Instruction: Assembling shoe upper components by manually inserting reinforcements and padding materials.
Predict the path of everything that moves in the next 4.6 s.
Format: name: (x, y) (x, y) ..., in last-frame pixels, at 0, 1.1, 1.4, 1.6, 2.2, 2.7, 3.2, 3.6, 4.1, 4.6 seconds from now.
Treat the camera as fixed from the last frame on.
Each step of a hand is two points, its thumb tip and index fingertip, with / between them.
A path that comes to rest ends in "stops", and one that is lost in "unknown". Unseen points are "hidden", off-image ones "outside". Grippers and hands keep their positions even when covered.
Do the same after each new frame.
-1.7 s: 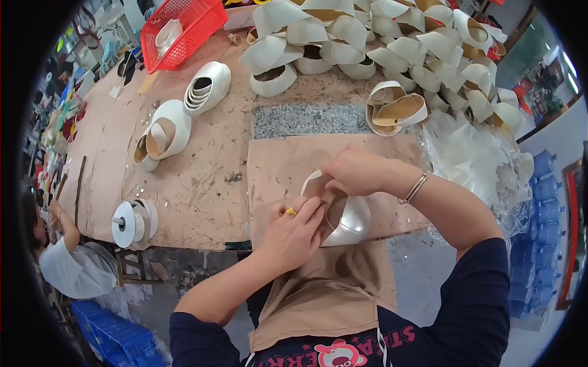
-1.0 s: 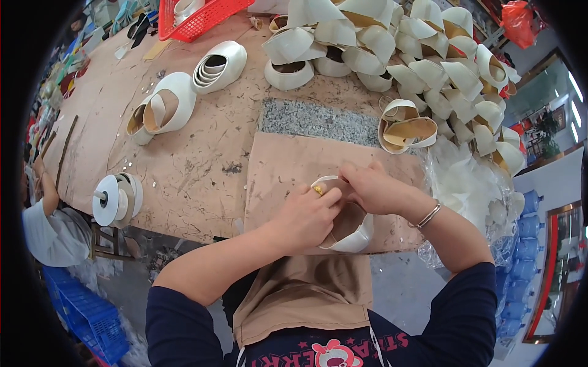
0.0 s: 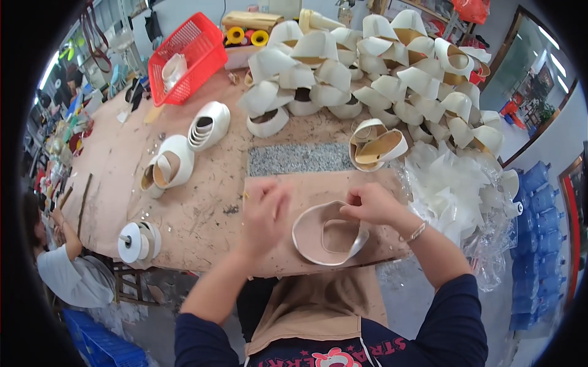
white shoe upper with tan lining: (329, 233) (268, 202) (235, 184) (198, 147) (206, 128) stops
white shoe upper with tan lining: (152, 180) (152, 180) (152, 180) (153, 188) (202, 219) (349, 197) (330, 206) stops
white shoe upper with tan lining: (174, 161) (174, 161) (174, 161) (174, 161) (217, 194) (193, 213) (183, 212) stops
thin white reinforcement piece: hidden hidden hidden hidden hidden hidden hidden (488, 194) (489, 194) (357, 260)
left hand: (289, 202)/(290, 188) (225, 224)/(238, 223) (159, 222)/(161, 212) (137, 223)/(128, 213) (151, 260)/(141, 250) (178, 271)/(169, 262) (384, 253)/(403, 224) (489, 187)/(485, 174) (481, 180)/(481, 185) (349, 272)/(347, 256)
right hand: (347, 212)/(353, 207) (256, 278)/(261, 274) (206, 269)/(207, 266) (154, 221)/(157, 219) (178, 253)/(159, 245) (360, 212)/(348, 206) (467, 216)/(473, 212) (496, 196)/(501, 192) (494, 215)/(493, 204) (365, 250)/(372, 237)

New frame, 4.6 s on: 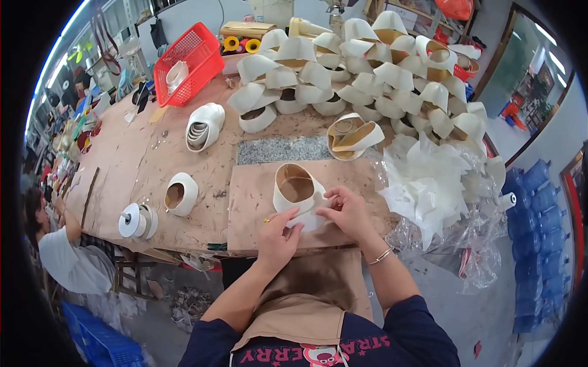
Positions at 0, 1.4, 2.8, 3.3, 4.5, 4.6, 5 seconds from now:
white shoe upper with tan lining: (299, 191) (313, 203) (246, 190) (264, 185) (259, 172) (257, 171) (276, 186)
left hand: (301, 227)/(297, 209) (279, 225)/(270, 196) (213, 196)/(226, 189) (215, 176)/(225, 173) (220, 153)/(235, 150) (206, 157)/(224, 148) (245, 196)/(253, 180)
right hand: (318, 209)/(325, 199) (340, 232)/(347, 231) (254, 207)/(265, 200) (267, 171)/(270, 175) (277, 136)/(259, 138) (274, 133)/(256, 135) (280, 151)/(272, 164)

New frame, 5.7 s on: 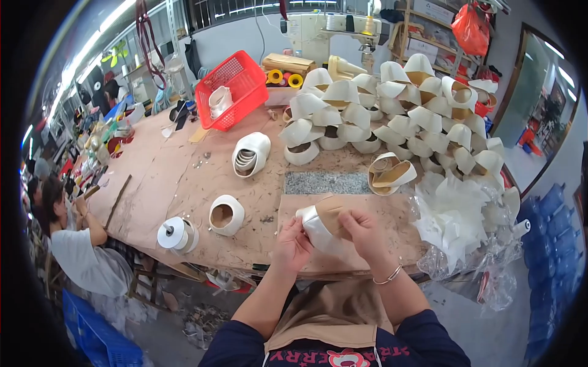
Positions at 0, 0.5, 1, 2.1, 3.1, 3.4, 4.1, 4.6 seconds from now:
white shoe upper with tan lining: (325, 228) (347, 202) (350, 217) (351, 207) (362, 215) (361, 212) (339, 212) (329, 212)
left hand: (295, 218)/(303, 209) (322, 237)/(323, 216) (336, 237)/(332, 237) (342, 226)/(340, 224) (337, 230)/(335, 228) (336, 230)/(335, 229) (323, 232)/(323, 232) (315, 232)/(314, 229)
right hand: (340, 218)/(332, 221) (346, 237)/(343, 233) (357, 246)/(354, 240) (360, 226)/(357, 225) (352, 240)/(352, 230) (351, 244)/(350, 236) (336, 246)/(335, 233) (330, 245)/(330, 233)

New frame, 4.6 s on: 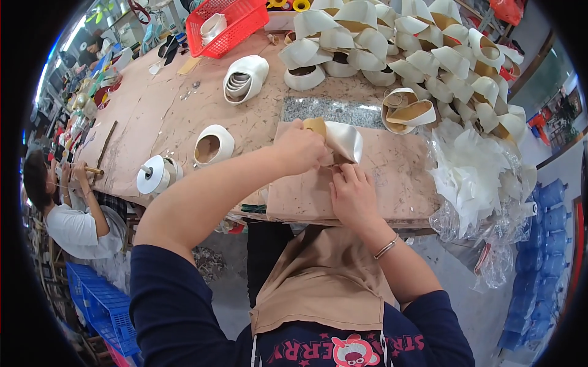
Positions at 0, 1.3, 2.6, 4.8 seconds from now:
white shoe upper with tan lining: (334, 142) (309, 144) (312, 146) (329, 150)
left hand: (314, 167)/(313, 164) (289, 165)/(286, 163) (321, 183)/(314, 155) (312, 197)/(316, 193)
right hand: (334, 186)/(335, 170) (291, 182)/(296, 165) (336, 182)/(332, 165) unknown

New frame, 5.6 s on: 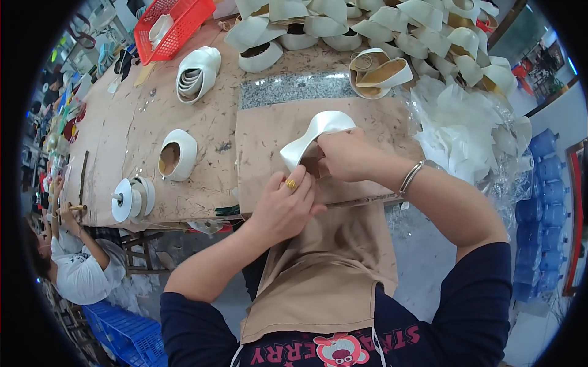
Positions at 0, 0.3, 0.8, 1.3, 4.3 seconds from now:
left hand: (311, 206)/(309, 183) (339, 214)/(311, 176) (329, 217)/(316, 174) (341, 211)/(327, 165) unknown
right hand: (323, 165)/(325, 159) (320, 161)/(319, 154) (343, 160)/(342, 155) (342, 160)/(340, 154) unknown

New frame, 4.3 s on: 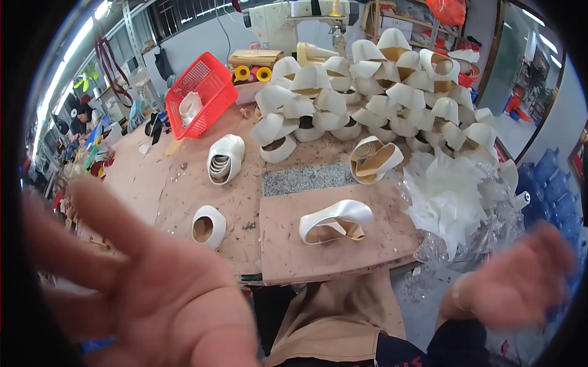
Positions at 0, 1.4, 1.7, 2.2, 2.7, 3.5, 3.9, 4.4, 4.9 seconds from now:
white shoe upper with tan lining: (334, 222) (311, 265) (319, 256) (325, 245) (313, 256) (321, 263) (319, 268) (334, 256) (345, 244)
left hand: outside/(115, 358) (291, 276)/(291, 271) (297, 258)/(297, 257) (325, 270)/(318, 256) (319, 286)/(307, 269) (335, 291)/(313, 267) (330, 293)/(308, 256) (323, 271)/(324, 254) (333, 258)/(337, 238)
right hand: (509, 261)/(517, 218) (322, 256)/(324, 259) (339, 241)/(332, 234) (333, 239)/(330, 224) (306, 245)/(308, 238) (311, 246)/(314, 240) (307, 254)/(311, 246) (328, 237)/(332, 232) (349, 229)/(334, 214)

